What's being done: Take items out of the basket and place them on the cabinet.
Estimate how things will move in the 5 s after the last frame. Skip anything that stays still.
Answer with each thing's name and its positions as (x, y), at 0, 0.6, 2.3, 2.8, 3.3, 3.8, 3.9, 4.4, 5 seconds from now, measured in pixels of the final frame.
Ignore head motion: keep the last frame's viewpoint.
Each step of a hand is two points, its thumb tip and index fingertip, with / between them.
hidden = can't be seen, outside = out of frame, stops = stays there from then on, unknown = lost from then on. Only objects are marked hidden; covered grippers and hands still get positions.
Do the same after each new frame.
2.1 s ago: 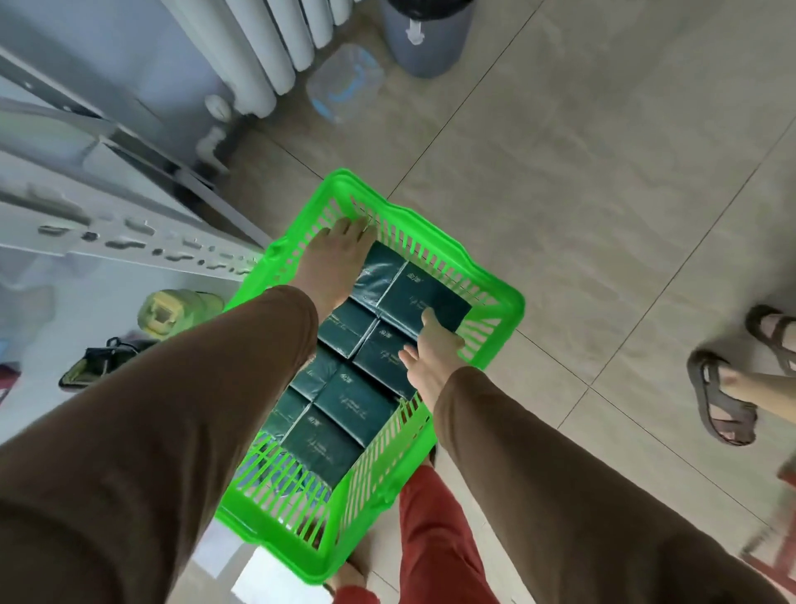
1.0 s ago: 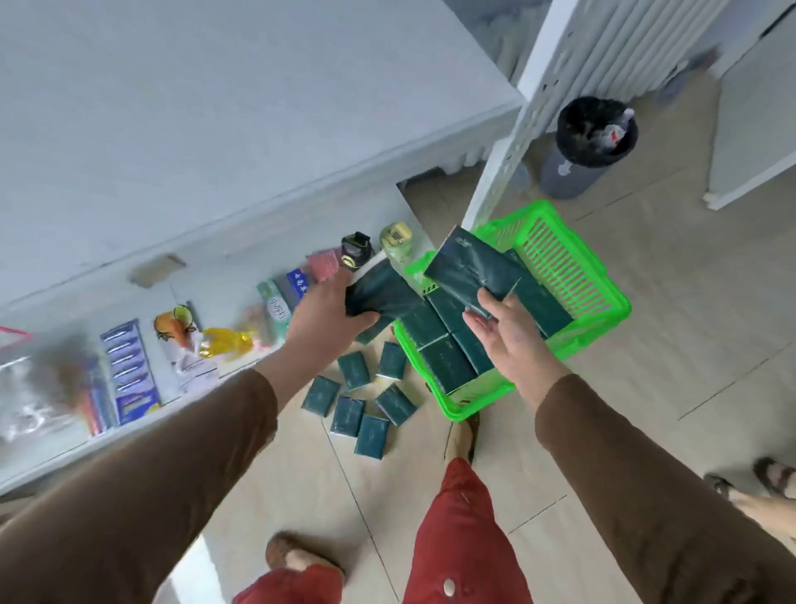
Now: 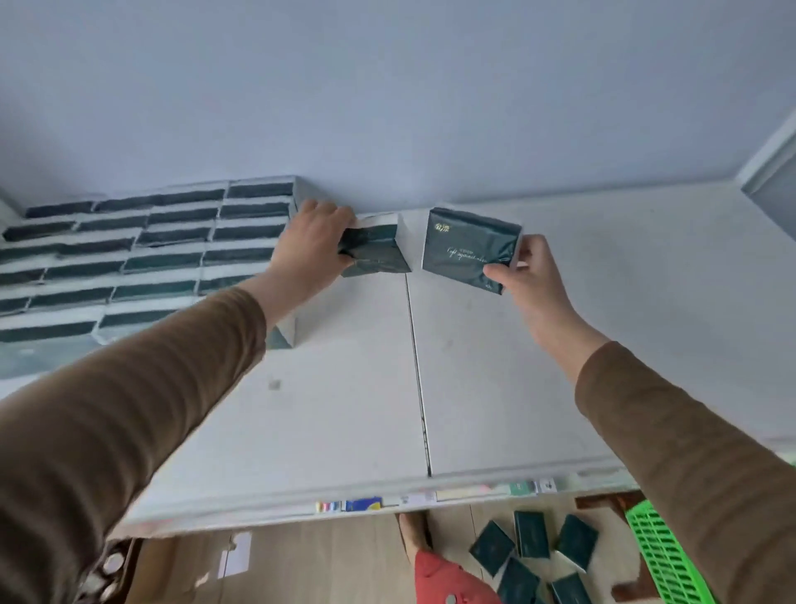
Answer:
dark green tissue pack: (373, 247) (337, 200) hidden hidden hidden hidden hidden (332, 187) (332, 187)
dark green tissue pack: (470, 249) (404, 192) hidden hidden hidden hidden hidden (395, 182) (395, 182)
dark green tissue pack: (686, 549) (686, 549) (686, 549) (687, 552) (700, 554) (750, 517) (725, 515) (429, 341) (336, 222)
dark green tissue pack: outside outside outside outside (705, 598) outside outside (557, 351) (409, 216)
left hand: (350, 256)/(348, 226) (317, 207)/(317, 178) (778, 584)/(778, 547) (678, 534)/(684, 525) (691, 534)/(696, 527) (762, 536)/(728, 491) (733, 543)/(703, 501) (410, 369)/(399, 341) (317, 227)/(315, 200)
right hand: (481, 266)/(504, 248) (424, 212)/(434, 193) outside unknown

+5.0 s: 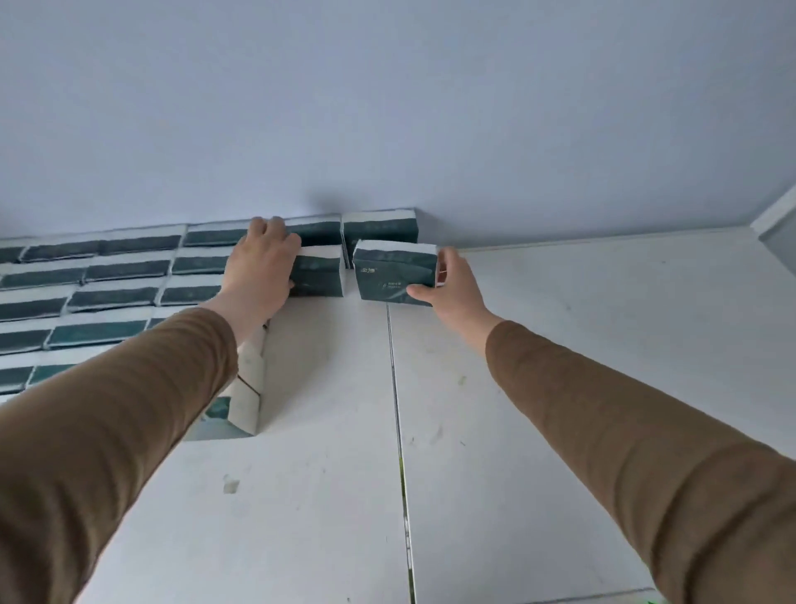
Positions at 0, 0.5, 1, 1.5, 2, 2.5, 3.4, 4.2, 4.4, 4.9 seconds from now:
dark green tissue pack: (312, 271) (313, 267) (304, 254) stops
dark green tissue pack: (396, 273) (379, 258) stops
dark green tissue pack: outside outside outside outside outside outside outside (327, 309) (309, 291) (311, 293)
dark green tissue pack: outside outside outside outside outside outside outside (438, 328) (396, 297) (378, 292)
left hand: (288, 283)/(286, 251) (302, 289)/(292, 252) (467, 531)/(462, 473) outside outside/(747, 598) (703, 600)/(724, 579) outside (301, 330)/(307, 291) (278, 307)/(279, 272) (300, 318)/(291, 280)
right hand: (406, 292)/(432, 276) (404, 294)/(430, 264) (596, 603)/(599, 556) outside outside outside outside (448, 353)/(474, 332) (413, 314)/(440, 303) (408, 320)/(438, 291)

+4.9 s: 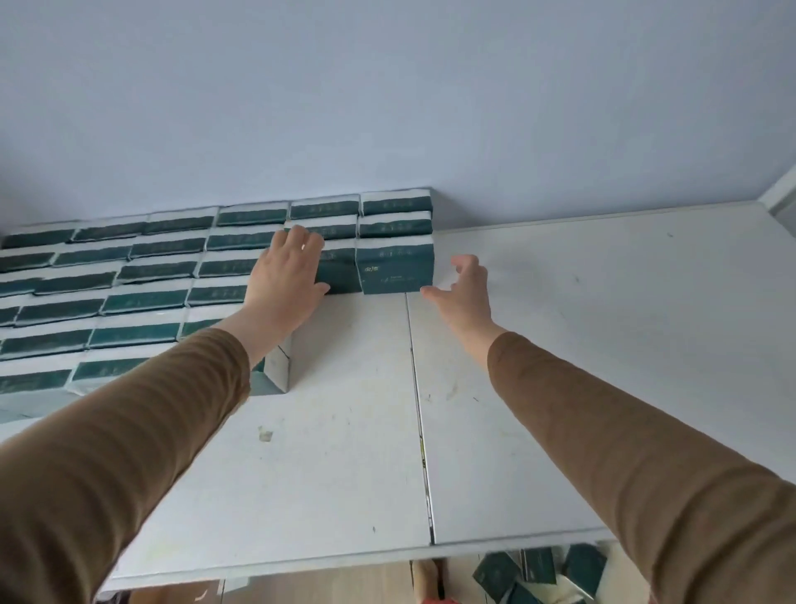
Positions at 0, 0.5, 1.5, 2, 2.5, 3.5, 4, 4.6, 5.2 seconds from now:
dark green tissue pack: (332, 266) (320, 254) stops
dark green tissue pack: (779, 564) (779, 564) (779, 564) (780, 572) (780, 581) (531, 488) (346, 306) (326, 292) (322, 283)
dark green tissue pack: outside outside outside outside outside (674, 465) (449, 311) (395, 289) (393, 276)
left hand: (324, 286)/(315, 251) (580, 524)/(595, 476) (785, 562)/(794, 548) unknown
right hand: (422, 288)/(450, 263) (669, 588)/(672, 555) outside unknown

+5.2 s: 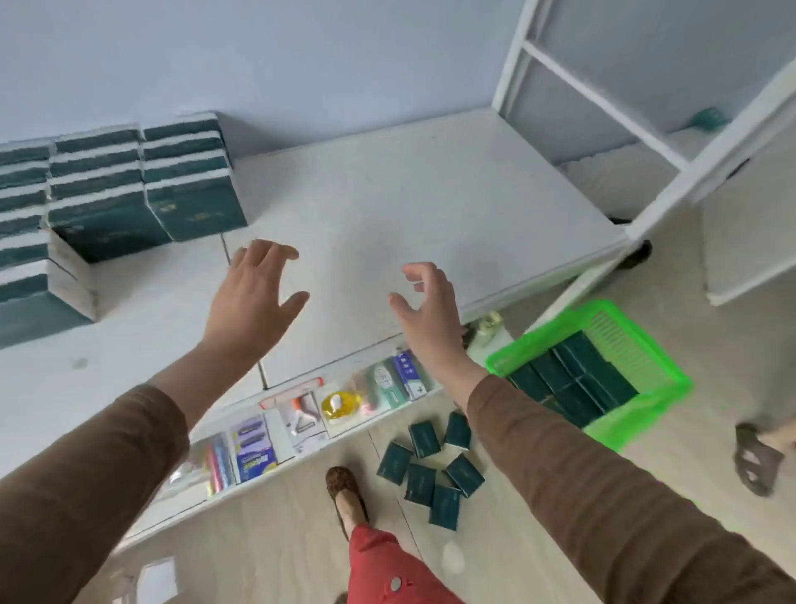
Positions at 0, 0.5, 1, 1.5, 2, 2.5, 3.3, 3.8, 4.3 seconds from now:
dark green tissue pack: (578, 354) (578, 354) (578, 354) (577, 364) (575, 353) (402, 366) (127, 234) (116, 238) (97, 240)
dark green tissue pack: (609, 384) (609, 384) (609, 384) (615, 382) (623, 355) (492, 327) (227, 219) (197, 224) (197, 224)
left hand: (305, 296)/(294, 259) (534, 400)/(534, 371) (583, 362)/(580, 346) (562, 354)/(576, 341) (572, 366)/(558, 343) (388, 391)/(370, 357) (99, 251)/(86, 216) (94, 255)/(74, 225) (330, 327)/(334, 295)
right hand: (394, 298)/(403, 275) (588, 409)/(592, 401) (633, 387)/(621, 395) (626, 380)/(605, 383) (630, 353)/(625, 371) (497, 348)/(490, 339) (250, 238)/(265, 215) (224, 237)/(249, 204) (393, 343)/(400, 321)

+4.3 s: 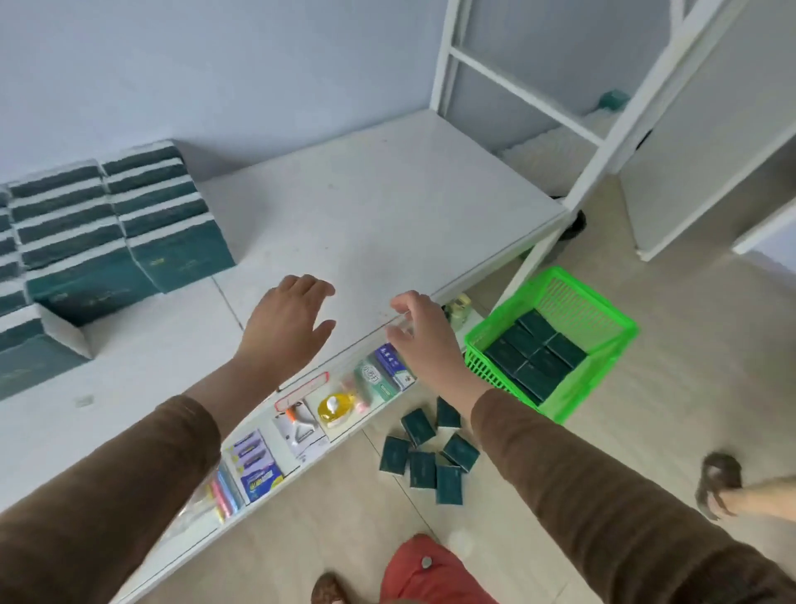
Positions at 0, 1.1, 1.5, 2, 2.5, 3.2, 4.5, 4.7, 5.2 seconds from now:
dark green tissue pack: (495, 376) (495, 376) (493, 381) (505, 361) (467, 322) (210, 290) (123, 305) stops
dark green tissue pack: (517, 396) (517, 396) (508, 392) (526, 374) (528, 309) (309, 252) (193, 274) stops
left hand: (331, 322)/(330, 293) (489, 359)/(493, 357) (483, 371)/(492, 359) (495, 362)/(497, 350) (465, 333)/(453, 308) (196, 304)/(179, 269) (296, 286)/(291, 255) (410, 296)/(414, 270) (528, 340)/(522, 322)
right hand: (390, 327)/(392, 307) (529, 393)/(529, 388) (523, 395)/(523, 388) (536, 382)/(539, 371) (539, 318)/(550, 292) (328, 259)/(334, 237) (362, 288)/(361, 265) (466, 302)/(464, 285) (588, 336)/(584, 326)

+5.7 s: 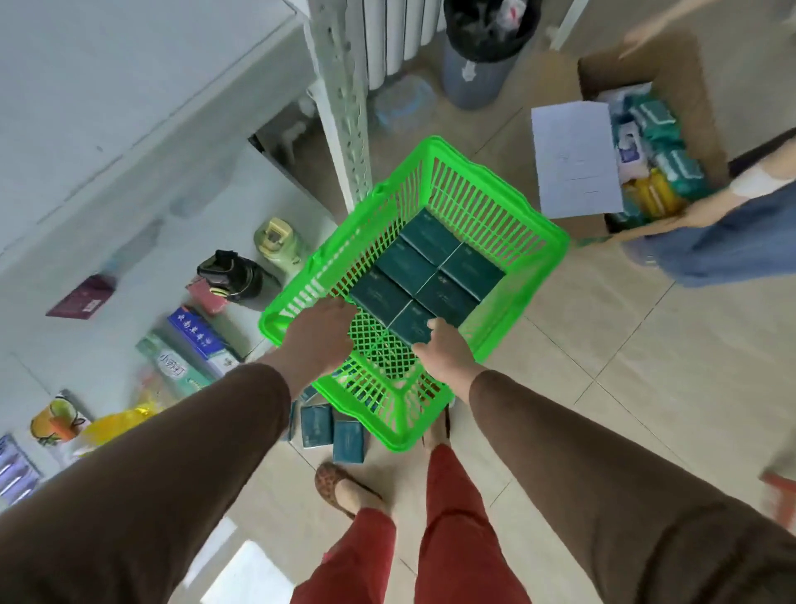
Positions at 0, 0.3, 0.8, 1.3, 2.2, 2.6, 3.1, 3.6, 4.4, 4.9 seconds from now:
dark green tissue pack: (381, 295) (381, 295) (380, 314) (144, 393) hidden outside outside hidden hidden hidden
dark green tissue pack: (414, 324) (414, 324) (407, 331) (238, 366) hidden outside outside outside hidden hidden
left hand: (347, 335)/(354, 306) (359, 303)/(374, 286) (362, 306)/(365, 296) (150, 417)/(111, 382) unknown
right hand: (423, 345)/(429, 329) (430, 329)/(436, 315) (430, 341)/(434, 332) (288, 365)/(310, 297) unknown

